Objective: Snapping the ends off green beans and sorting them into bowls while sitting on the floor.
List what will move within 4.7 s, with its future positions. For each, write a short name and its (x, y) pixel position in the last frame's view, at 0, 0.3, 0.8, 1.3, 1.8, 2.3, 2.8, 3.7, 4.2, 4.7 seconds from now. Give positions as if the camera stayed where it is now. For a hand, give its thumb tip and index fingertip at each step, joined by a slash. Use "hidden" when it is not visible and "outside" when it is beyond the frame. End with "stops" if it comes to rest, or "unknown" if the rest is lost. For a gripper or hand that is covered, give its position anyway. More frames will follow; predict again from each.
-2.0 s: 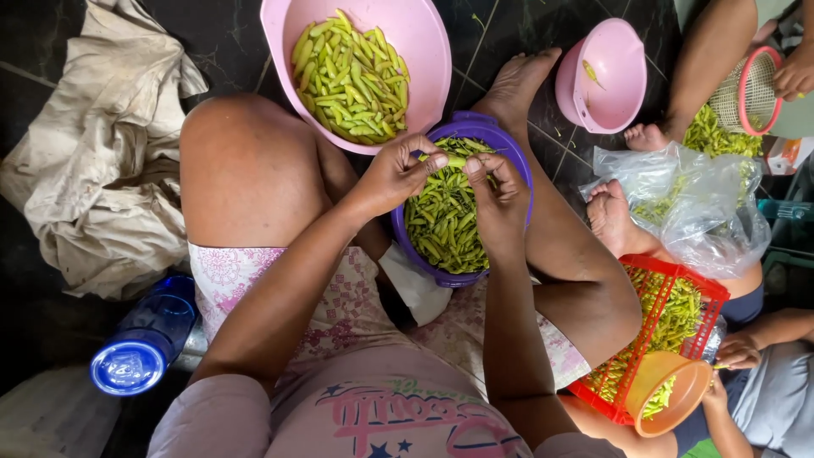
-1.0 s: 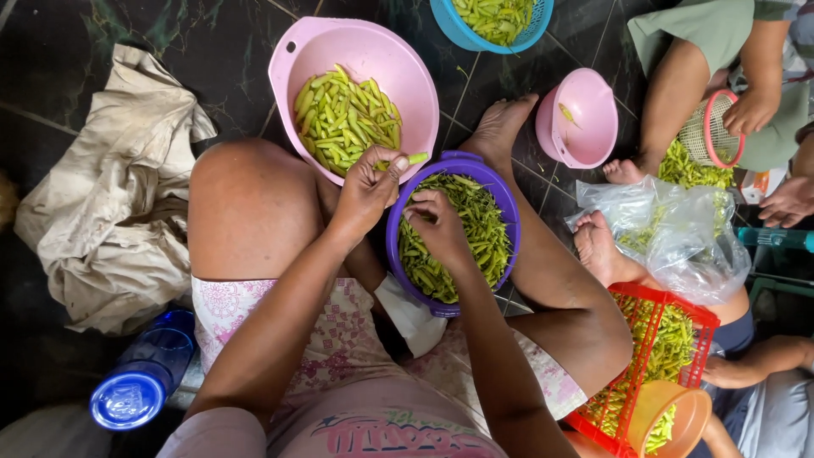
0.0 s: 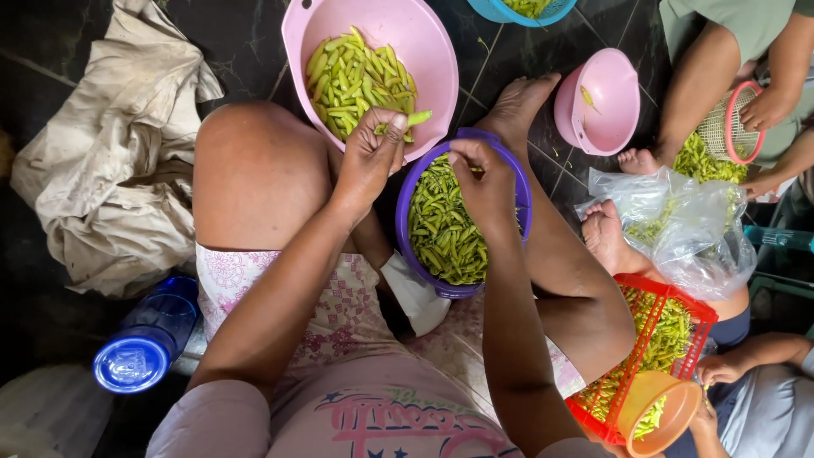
light green bean pod: hidden hidden (469, 193) (459, 195) (461, 194) (441, 160) (429, 138) hidden hidden hidden
curved green bean pod: hidden hidden hidden hidden hidden hidden hidden (515, 178) (467, 187) (463, 169)
left hand: (400, 121)/(404, 125) (392, 118)/(398, 122) (429, 144)/(427, 114) (456, 191)/(460, 189) (459, 186)/(456, 193) (439, 149)/(440, 161) (428, 134)/(434, 131) (422, 136)/(414, 100) (457, 188)/(464, 182) (455, 176)/(463, 172)
right hand: (454, 158)/(454, 146) (426, 177)/(430, 170) (472, 207)/(474, 190) (465, 204)/(462, 197) (470, 201)/(466, 201) (502, 201)/(499, 194) (454, 181)/(463, 155) (512, 210)/(513, 192) (471, 198)/(470, 191) (472, 187)/(467, 191)

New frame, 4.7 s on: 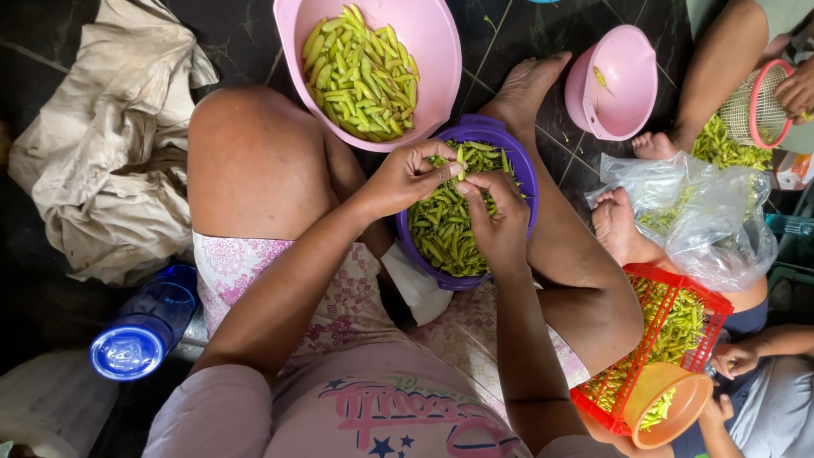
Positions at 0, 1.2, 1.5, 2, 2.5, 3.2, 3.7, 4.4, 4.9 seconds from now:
curved green bean pod: (460, 162) (468, 177) (458, 167) (426, 125) (419, 118) hidden hidden hidden hidden
light green bean pod: hidden hidden hidden hidden hidden (490, 201) (466, 201) (463, 229) (463, 194)
left hand: (452, 169)/(461, 164) (463, 188)/(476, 171) (460, 176)/(470, 168) (427, 130)/(442, 121) (420, 124)/(433, 115) (414, 141)/(406, 88) (463, 194)/(477, 184) (468, 219)/(469, 218) (468, 203)/(469, 202)
right hand: (469, 180)/(464, 185) (473, 195)/(474, 185) (478, 186)/(471, 186) (477, 181)/(477, 181) (448, 192)/(454, 182) (497, 187)/(512, 157) (475, 189)/(497, 154) (478, 225)/(460, 222) (473, 208)/(467, 209)

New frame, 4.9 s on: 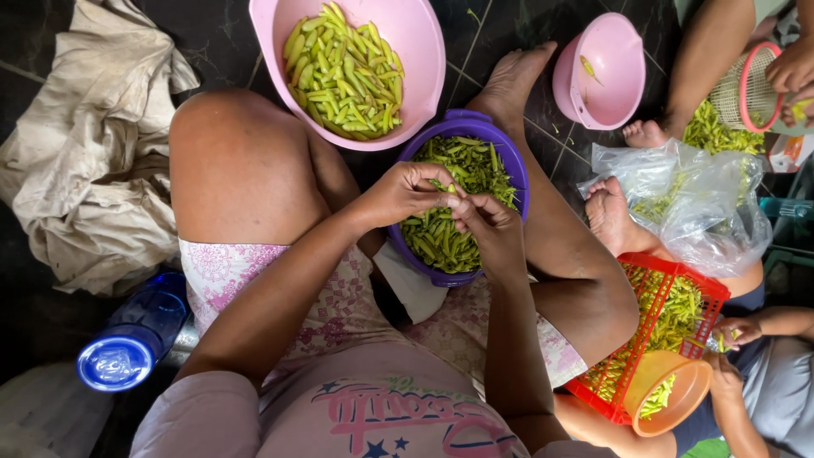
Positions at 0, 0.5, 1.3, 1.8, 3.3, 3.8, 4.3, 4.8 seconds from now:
light green bean pod: (450, 190) (437, 146) hidden hidden hidden hidden hidden hidden
short green bean pod: hidden hidden (477, 162) (448, 175) (456, 169) (459, 177) (439, 152) (436, 163)
left hand: (455, 199)/(456, 198) (442, 148)/(451, 136) (437, 141)/(440, 109) (445, 168)/(455, 162) (446, 170)/(452, 160) (449, 176)/(455, 176) (430, 154)/(436, 148) (430, 156)/(436, 148)
right hand: (461, 203)/(456, 204) (491, 171)/(482, 166) (475, 177)/(479, 162) (452, 184)/(451, 183) (468, 169)/(470, 163) (473, 174)/(469, 182) (445, 160)/(446, 158) (446, 177)/(448, 172)

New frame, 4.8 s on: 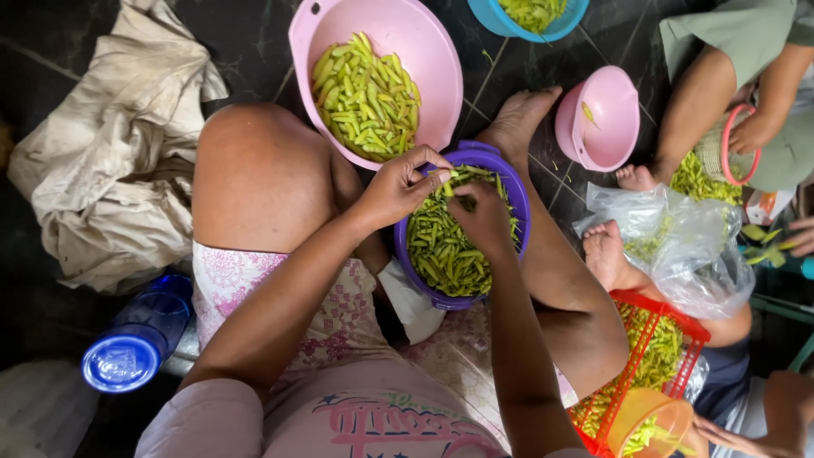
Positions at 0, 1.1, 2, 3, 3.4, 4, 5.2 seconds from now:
long green bean pod: hidden hidden (460, 180) (444, 154) (401, 112) hidden hidden
left hand: (443, 176)/(448, 169) (452, 186)/(458, 185) (429, 159)/(431, 120) (440, 159)/(458, 154) (403, 127)/(419, 108) (403, 136)/(391, 84) (458, 217)/(475, 202)
right hand: (452, 197)/(454, 193) (467, 197)/(464, 203) (465, 198)/(466, 194) (466, 200)/(458, 197) (432, 188)/(437, 189) (425, 187)/(431, 186) (446, 235)/(440, 226)

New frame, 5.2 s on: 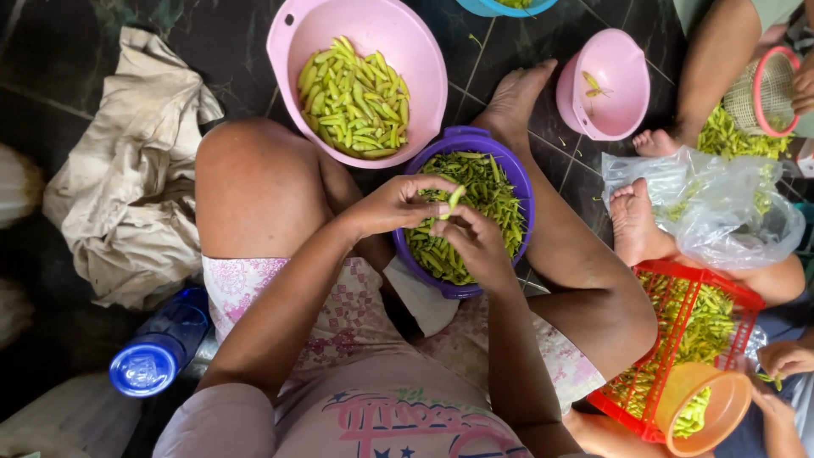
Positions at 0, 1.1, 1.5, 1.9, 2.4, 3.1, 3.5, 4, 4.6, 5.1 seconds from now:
long pale green bean pod: (453, 201) (439, 222) (442, 219) (442, 212) (442, 214) (419, 180) (403, 142) (393, 136) hidden hidden
left hand: (446, 208)/(463, 191) (439, 216)/(452, 222) (440, 213)/(455, 219) (440, 208)/(455, 210) (441, 207)/(449, 219) (414, 169)/(432, 172) (393, 137)/(416, 127) (386, 132)/(403, 118) (383, 129)/(395, 110) (417, 167)/(416, 125)
right hand: (440, 227)/(434, 218) (441, 245)/(430, 250) (445, 252)/(441, 245) (442, 238)/(445, 235) (451, 237)/(448, 236) (503, 200)/(503, 169) (491, 218)/(485, 199) (444, 200)/(427, 184) (453, 198)/(451, 195) (496, 199)/(499, 189)

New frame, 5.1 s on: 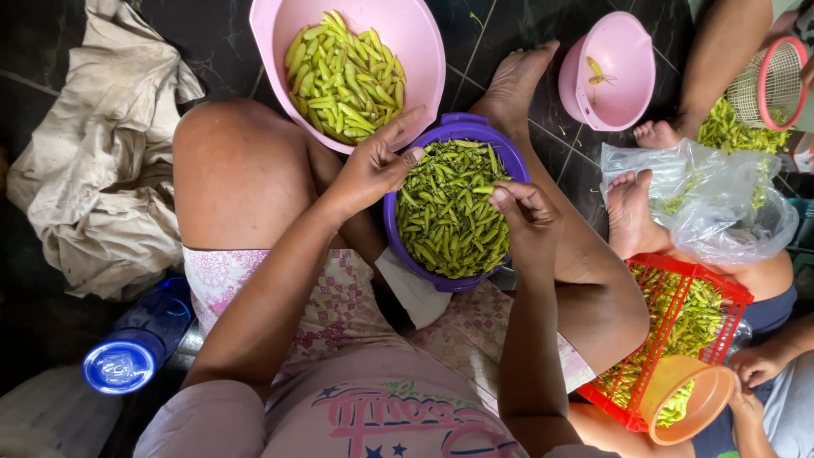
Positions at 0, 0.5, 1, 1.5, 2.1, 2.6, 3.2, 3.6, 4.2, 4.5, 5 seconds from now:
small green bean pod: (483, 191) (446, 161) (447, 171) (428, 141) hidden hidden hidden hidden hidden hidden hidden
light green bean pod: hidden hidden hidden hidden hidden (458, 210) (458, 189) (456, 192) (425, 170) (422, 145) hidden
left hand: (418, 155)/(419, 111) (433, 165)/(439, 153) (435, 172)/(440, 166) (422, 144)/(424, 133) (395, 133)/(392, 89) (424, 152)/(427, 115) (446, 186)/(455, 181) (443, 191)/(446, 189) (432, 174)/(436, 163) (416, 155)/(417, 143) (399, 143)/(395, 97)
right hand: (498, 191)/(501, 181) (459, 162)/(462, 152) (459, 170)/(456, 170) (429, 228)/(426, 224) (453, 243)/(454, 232) (476, 213)/(478, 202) (465, 195)/(465, 186) (471, 192)/(466, 194) (492, 181)/(493, 171) (420, 216)/(425, 202) (481, 199)/(481, 192)

